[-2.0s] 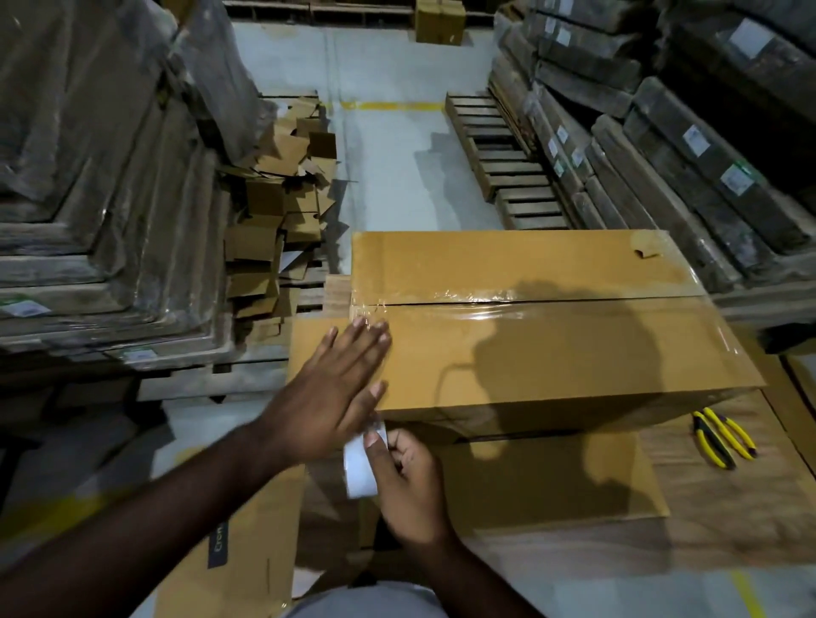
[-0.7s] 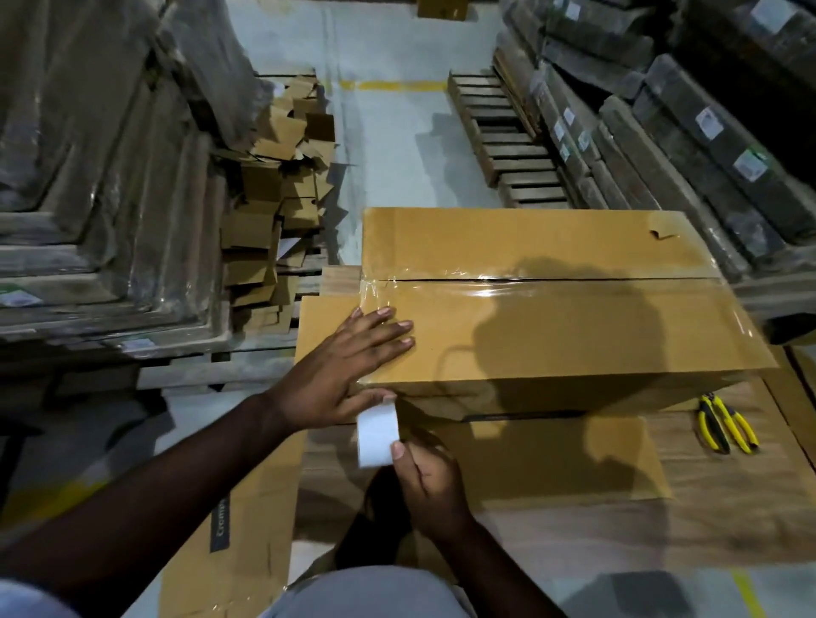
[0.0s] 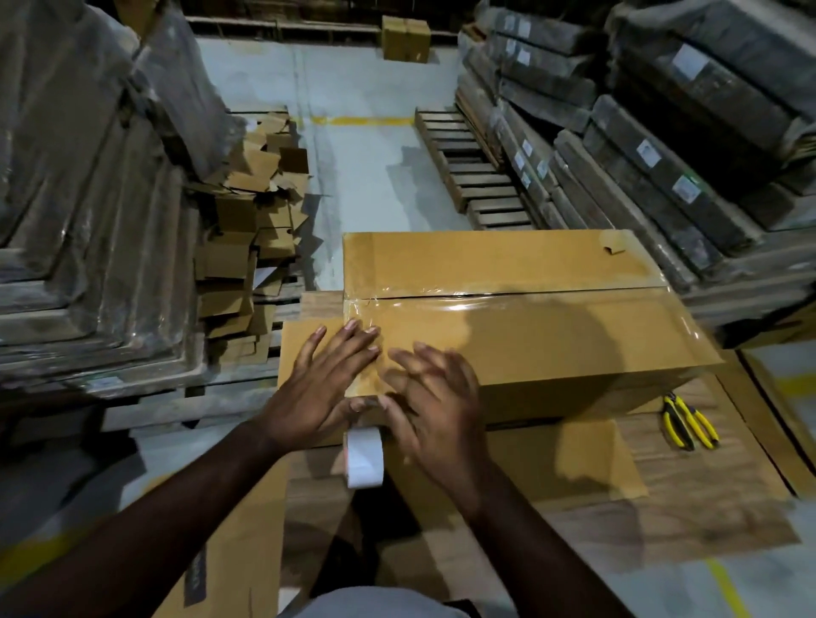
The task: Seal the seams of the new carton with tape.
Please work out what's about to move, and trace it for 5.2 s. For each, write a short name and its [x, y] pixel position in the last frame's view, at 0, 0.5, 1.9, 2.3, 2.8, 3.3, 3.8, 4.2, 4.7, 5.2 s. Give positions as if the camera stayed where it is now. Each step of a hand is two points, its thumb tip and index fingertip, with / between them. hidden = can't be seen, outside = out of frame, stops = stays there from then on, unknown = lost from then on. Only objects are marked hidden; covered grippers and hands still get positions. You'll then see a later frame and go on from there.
roll of clear tape: [363, 457] [363, 457] [363, 457] [363, 457] [363, 457] [363, 457] [378, 466] [365, 477] [362, 481] [355, 484]
yellow-handled scissors: [685, 418] [685, 418] [701, 408] [684, 410] [673, 427] [643, 504] [506, 471] [464, 449] [456, 439] [452, 441]
left hand: [368, 393]/[374, 344] [353, 375]/[373, 341] [582, 379]/[588, 330] [627, 383]/[625, 324] [608, 384]/[621, 331] [543, 429]/[544, 374] [372, 439]/[339, 422] [357, 439]/[361, 443] [354, 441]/[360, 450] [357, 441]/[356, 449]
right hand: [389, 390]/[389, 372] [363, 392]/[376, 353] [694, 408]/[689, 413] [689, 417]/[690, 439] [672, 434]/[689, 453] [619, 536]/[620, 521] [511, 501]/[509, 472] [466, 473]/[473, 451] [460, 462]/[461, 445] [454, 464]/[473, 455]

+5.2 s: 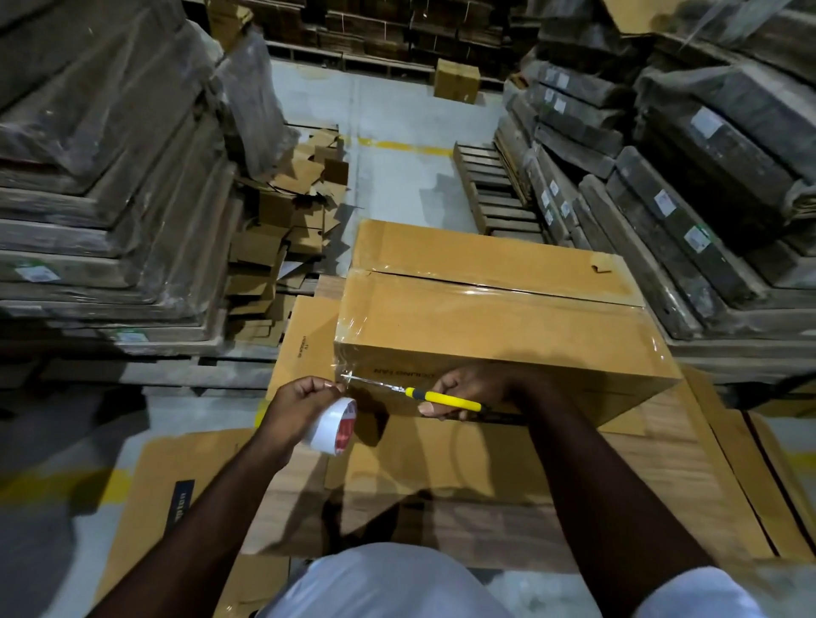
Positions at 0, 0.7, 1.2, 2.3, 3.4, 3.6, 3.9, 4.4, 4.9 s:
roll of clear tape: [333, 427] [330, 429] [330, 434] [326, 452] [618, 499] [670, 480] [704, 476] [711, 508] [675, 516]
yellow-handled scissors: [421, 394] [418, 389] [417, 398] [394, 411] [694, 506] [696, 502] [702, 494] stops
left hand: [341, 388]/[339, 397] [337, 389]/[338, 400] [342, 389]/[339, 405] [337, 403]/[334, 421] [620, 479]/[632, 481] [666, 473]/[685, 471] [697, 456]/[696, 455] [694, 480]/[684, 477] [648, 477]/[650, 479]
right hand: [418, 410]/[440, 418] [414, 403]/[432, 414] [413, 410]/[436, 421] [395, 429]/[426, 424] [697, 514]/[731, 536] [701, 508]/[723, 529] [720, 477]/[713, 479] [707, 498]/[728, 520] [672, 492]/[696, 519]

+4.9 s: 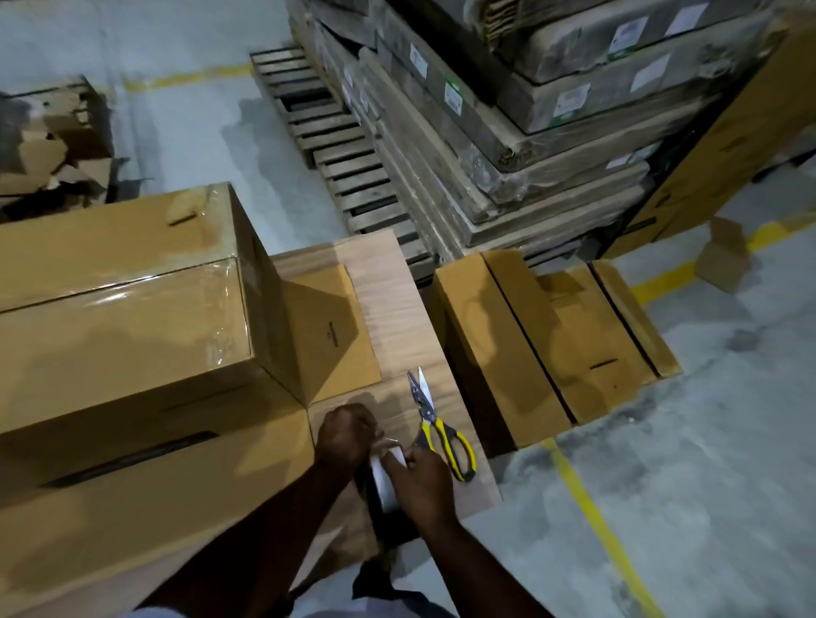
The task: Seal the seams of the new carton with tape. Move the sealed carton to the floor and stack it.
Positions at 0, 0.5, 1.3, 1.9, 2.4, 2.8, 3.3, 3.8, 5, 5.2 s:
brown Crompton cardboard carton: [134, 344] [134, 344] [134, 344] [134, 344] [134, 344] [134, 344] [71, 329] [2, 251] outside [6, 290]
left hand: [374, 436]/[374, 438] [397, 439]/[363, 423] [138, 431]/[159, 409] outside outside outside outside outside outside outside
right hand: [382, 451]/[401, 477] [383, 454]/[397, 475] [144, 417]/[128, 391] outside outside [114, 291]/[169, 251] [151, 205]/[232, 238] [195, 238]/[204, 263] outside outside

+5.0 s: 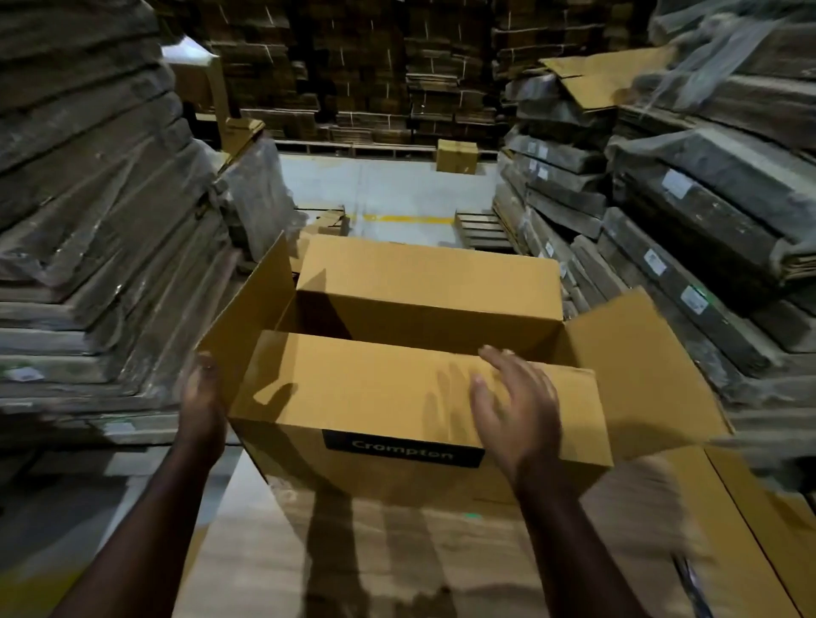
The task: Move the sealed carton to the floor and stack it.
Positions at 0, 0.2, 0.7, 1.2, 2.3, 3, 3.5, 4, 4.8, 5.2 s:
brown Crompton cardboard carton: [427, 376] [422, 368] [422, 393] [427, 405] [430, 408] [429, 386] [429, 403] [406, 422] outside outside
left hand: [211, 339]/[239, 345] [227, 342]/[241, 350] [349, 354]/[325, 387] [405, 420]/[385, 403] [433, 378]/[417, 351] [404, 275]/[390, 247] [419, 387]/[391, 334] [426, 364]/[375, 346] outside outside
right hand: [484, 390]/[491, 362] [437, 374]/[464, 356] [470, 396]/[480, 380] [674, 350]/[708, 358] [540, 329]/[549, 348] [516, 359]/[508, 371] [496, 443]/[559, 431] [413, 457]/[485, 470] outside outside

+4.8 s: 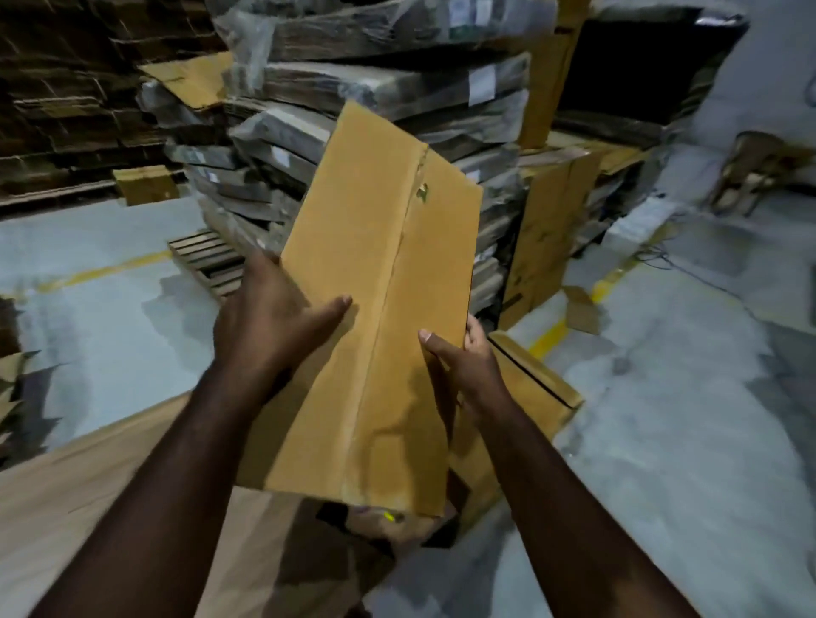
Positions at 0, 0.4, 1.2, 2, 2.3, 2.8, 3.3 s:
brown Crompton cardboard carton: [370, 319] [424, 289] [567, 280] [509, 358] [507, 366] stops
left hand: [349, 298]/[282, 269] [426, 255]/[371, 218] [554, 290]/[519, 275] [514, 380]/[493, 381] [505, 380]/[484, 380] [516, 346]/[510, 349] [492, 496]/[483, 486]
right hand: [420, 335]/[449, 314] [472, 303]/[487, 287] [601, 263]/[614, 252] [531, 352]/[525, 334] [531, 366]/[523, 343] [517, 329]/[511, 329] [481, 449]/[480, 455]

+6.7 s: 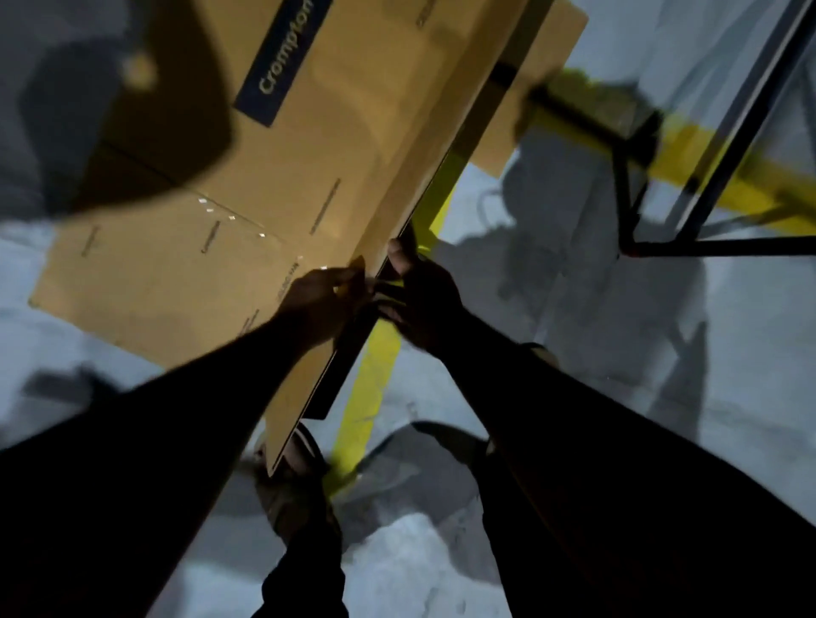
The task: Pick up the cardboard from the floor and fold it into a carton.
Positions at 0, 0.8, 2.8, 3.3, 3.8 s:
brown Crompton cardboard carton: [300, 166] [286, 155] hidden hidden hidden
left hand: [364, 289]/[364, 279] [329, 218]/[331, 230] unknown
right hand: [387, 247]/[388, 256] [397, 261]/[408, 258] unknown

